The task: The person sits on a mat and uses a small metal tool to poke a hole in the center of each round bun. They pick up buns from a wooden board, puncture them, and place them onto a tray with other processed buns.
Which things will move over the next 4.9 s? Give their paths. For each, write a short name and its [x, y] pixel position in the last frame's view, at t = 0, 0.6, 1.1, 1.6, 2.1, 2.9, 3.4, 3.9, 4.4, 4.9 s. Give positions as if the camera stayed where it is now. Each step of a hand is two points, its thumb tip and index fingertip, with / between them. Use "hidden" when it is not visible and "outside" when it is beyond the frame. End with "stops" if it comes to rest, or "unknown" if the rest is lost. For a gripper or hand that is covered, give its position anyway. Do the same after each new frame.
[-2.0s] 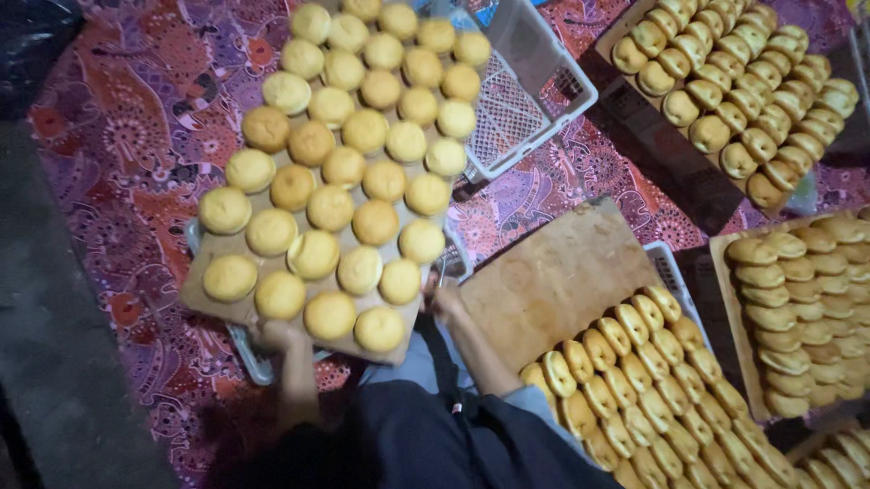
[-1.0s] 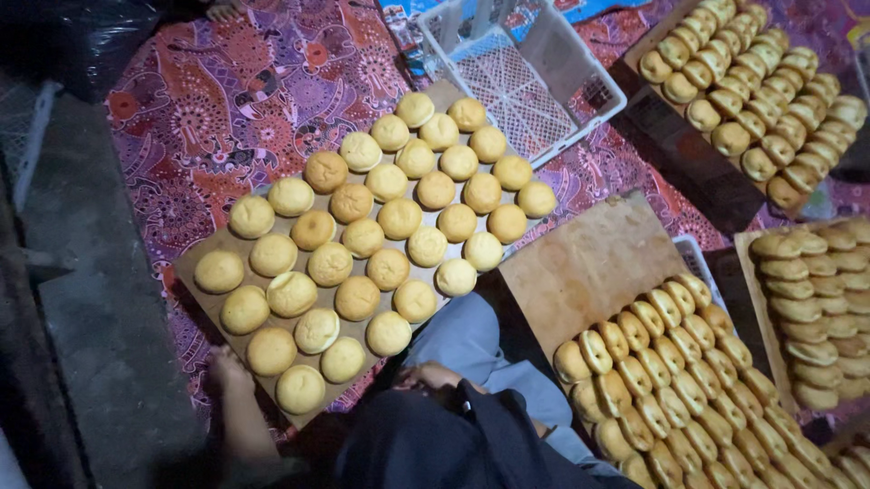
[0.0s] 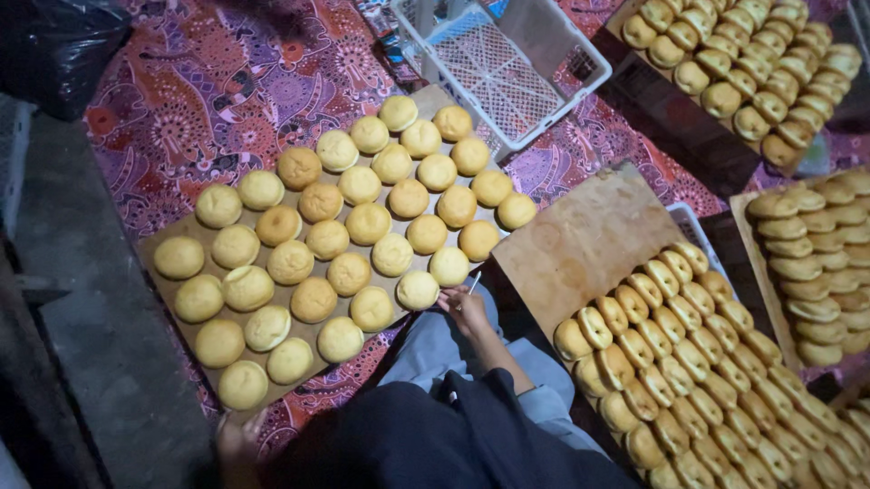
wooden board of round buns: [333, 251] [291, 202] stops
small metal poking tool: [474, 284] [499, 308] [585, 421] [695, 396] [612, 366] [583, 456] [589, 444] [609, 470] outside outside
round yellow bun: [515, 211] [511, 190] [511, 190] [495, 212] [555, 311] [555, 417] [558, 410] [538, 412] [556, 398] [581, 324]
round yellow bun: [492, 187] [481, 168] stops
left hand: [212, 408]/[215, 408] [245, 354]/[234, 352] [533, 192]/[522, 175] [521, 225]/[522, 191] [567, 305]/[569, 282] [580, 427]/[589, 404] [581, 417]/[585, 400] [561, 399]/[561, 388] [561, 425]/[575, 381] [547, 353]/[598, 330]
right hand: [449, 297]/[445, 282] [488, 319]/[491, 308] [592, 426]/[591, 415] [706, 413]/[699, 413] [630, 383]/[627, 378] [600, 460]/[593, 465] [607, 445]/[597, 458] [575, 411]/[568, 420] [583, 397]/[580, 405] outside

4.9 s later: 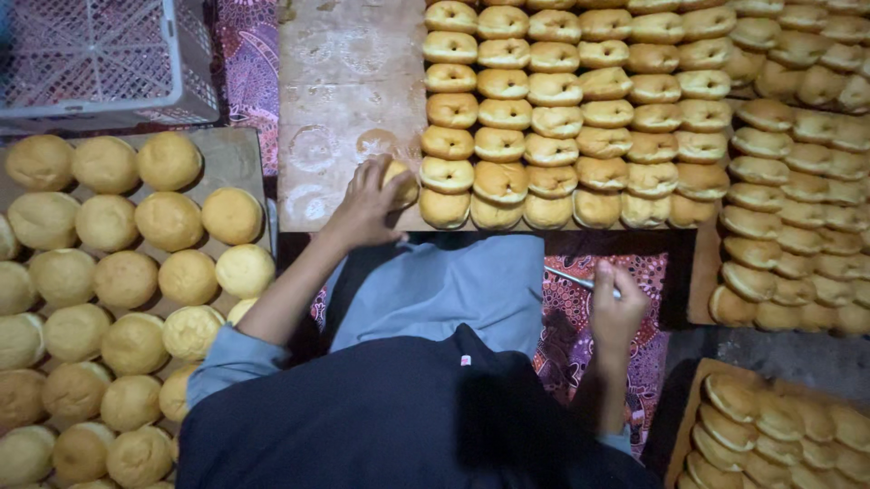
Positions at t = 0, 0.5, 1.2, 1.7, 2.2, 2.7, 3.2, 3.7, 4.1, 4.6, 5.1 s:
small metal poking tool: [574, 280] [573, 275] [425, 265] [465, 265] [400, 225] [447, 279] [454, 269] [460, 260] hidden hidden hidden
round yellow bun: [397, 185] [413, 203] [401, 199] stops
round golden bun: [231, 215] [231, 215] [298, 208] [355, 196] [332, 229] [397, 259] [427, 280] [437, 267] [431, 273] [438, 264] [436, 265]
left hand: [398, 238]/[410, 176] [406, 229]/[417, 187] [291, 221]/[250, 203] [352, 224]/[334, 182] [325, 240]/[296, 222] [378, 256]/[373, 228] [423, 267]/[422, 245] [430, 257]/[432, 241] [426, 251]/[431, 236] [420, 246]/[429, 234] [452, 289]/[441, 235]
right hand: [604, 265]/[593, 272] [598, 259]/[589, 273] [439, 268]/[435, 261] [477, 266]/[472, 263] [409, 231]/[408, 225] [465, 277]/[469, 280] [454, 272]/[460, 283] [464, 249]/[462, 259] [447, 254]/[454, 265] [448, 242]/[450, 251] [449, 239]/[454, 247]

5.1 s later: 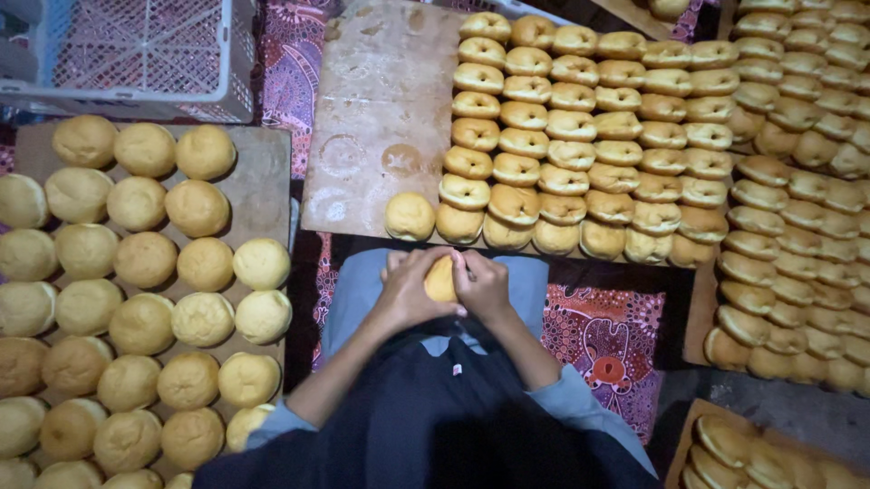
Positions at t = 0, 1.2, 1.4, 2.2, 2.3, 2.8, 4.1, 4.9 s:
small metal poking tool: hidden [510, 244] [441, 246] [461, 283] [464, 288] hidden [515, 240] [487, 241]
round golden bun: [440, 278] [413, 178] stops
round yellow bun: [204, 151] [248, 126] [341, 198] [433, 282] [432, 279] [444, 271] [416, 179] [414, 149]
left hand: [456, 303]/[448, 250] [266, 136]/[225, 131] [316, 183]/[312, 172] [445, 269]/[443, 243] [446, 268]/[443, 241] [451, 259]/[448, 238] [424, 207]/[429, 159] [205, 183]/[147, 189]
right hand: [456, 254]/[460, 262] [531, 231]/[524, 236] [454, 253]/[459, 245] [470, 269]/[472, 284] [481, 268]/[480, 280] [479, 255]/[477, 262] [541, 225]/[530, 232] [495, 247]/[492, 238]

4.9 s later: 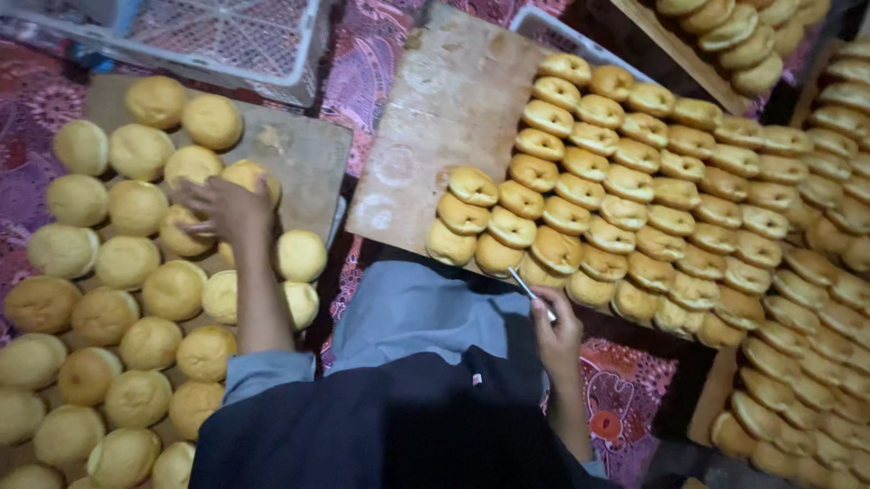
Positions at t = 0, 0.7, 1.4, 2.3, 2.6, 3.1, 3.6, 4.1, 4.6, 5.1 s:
small metal poking tool: [529, 292] [449, 306] [492, 327] hidden hidden hidden [608, 261] [582, 259] [438, 265] [437, 300]
round golden bun: [250, 185] [380, 241] [464, 305] [473, 284] [468, 277] [469, 265] [474, 151] [489, 151] stops
round pale yellow bun: [300, 255] [300, 255] [300, 255] [300, 255] [300, 255] [300, 255] [300, 255] [300, 255] [330, 254] [386, 268]
left hand: [264, 177]/[209, 173] [364, 229]/[363, 207] [470, 291]/[468, 260] [474, 269]/[475, 248] [464, 262]/[466, 244] [487, 291]/[477, 244] [464, 164]/[486, 139] [350, 173]/[345, 155] [339, 260]/[309, 235] [368, 256]/[366, 233]
right hand: [535, 299]/[534, 289] [462, 322]/[461, 308] [507, 305]/[505, 318] [504, 276]/[501, 283] [496, 259]/[496, 273] [497, 252]/[497, 261] [626, 276]/[620, 272] [596, 276]/[591, 266] [467, 272]/[451, 266] [459, 316]/[465, 311]

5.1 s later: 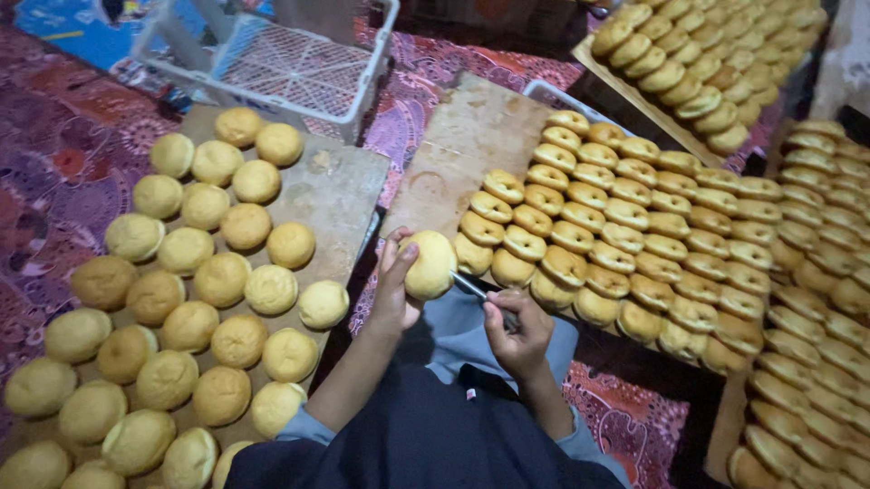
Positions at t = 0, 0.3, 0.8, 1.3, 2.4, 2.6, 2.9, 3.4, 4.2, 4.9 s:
small metal poking tool: [472, 287] [487, 303] [511, 297] hidden [567, 265] [644, 289] [650, 298] [588, 308] [527, 316] [529, 310]
round pale yellow bun: [426, 264] [457, 281] [468, 285] [479, 281] [521, 232] [514, 159] [514, 158] [521, 165] stops
round golden bun: [290, 244] [290, 244] [290, 244] [290, 244] [290, 244] [290, 244] [290, 244] [308, 226] [475, 290] [498, 307]
left hand: [413, 248]/[410, 233] [462, 273]/[457, 248] [480, 276]/[473, 253] [481, 271]/[477, 252] [518, 249]/[526, 205] [511, 176]/[521, 151] [495, 164]/[513, 140] [324, 234]/[283, 225] [466, 274]/[469, 256] [502, 297]/[504, 279]
right hand: [489, 302]/[496, 297] [501, 304]/[504, 310] [521, 288]/[518, 294] [510, 271]/[507, 278] [596, 257]/[591, 262] [673, 282]/[657, 288] [680, 291]/[662, 298] [612, 295]/[599, 303] [557, 315]/[551, 319] [543, 302]/[539, 313]

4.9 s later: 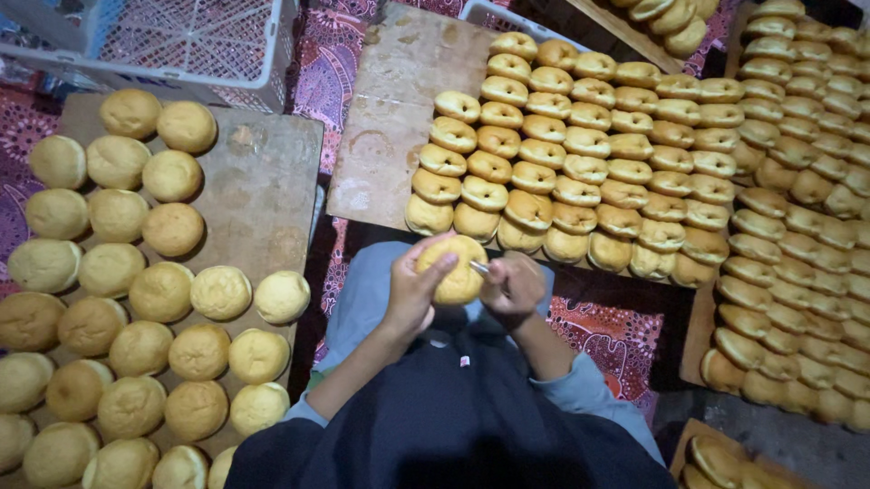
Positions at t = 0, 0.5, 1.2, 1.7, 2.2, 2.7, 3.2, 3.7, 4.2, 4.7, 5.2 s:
small metal poking tool: [481, 269] [482, 272] [616, 227] [619, 226] [598, 241] [520, 267] [506, 268] [489, 268] [484, 263] [570, 203] [651, 219]
round golden bun: [451, 269] [441, 272] [461, 115] [456, 80] [463, 86] stops
round pale yellow bun: [281, 296] [281, 296] [281, 296] [281, 296] [281, 296] [331, 267] [461, 280] [456, 268] [446, 265] [479, 144] [475, 54]
left hand: [453, 259]/[454, 240] [440, 245]/[443, 232] [452, 125]/[469, 100] [447, 86]/[454, 64] [358, 153]/[348, 139] [346, 269]/[321, 251] [465, 262]/[465, 243] [459, 254]/[459, 239] [448, 241]/[450, 229] [479, 166]/[488, 112] [467, 59]/[487, 42]
right hand: [494, 259]/[492, 270] [465, 251]/[465, 263] [649, 213]/[631, 223] [651, 213]/[632, 229] [627, 225]/[609, 239] [540, 249]/[529, 262] [496, 262]/[496, 276] [495, 253]/[492, 262] [471, 240]/[472, 251] [597, 191]/[590, 191] [688, 209]/[667, 220]

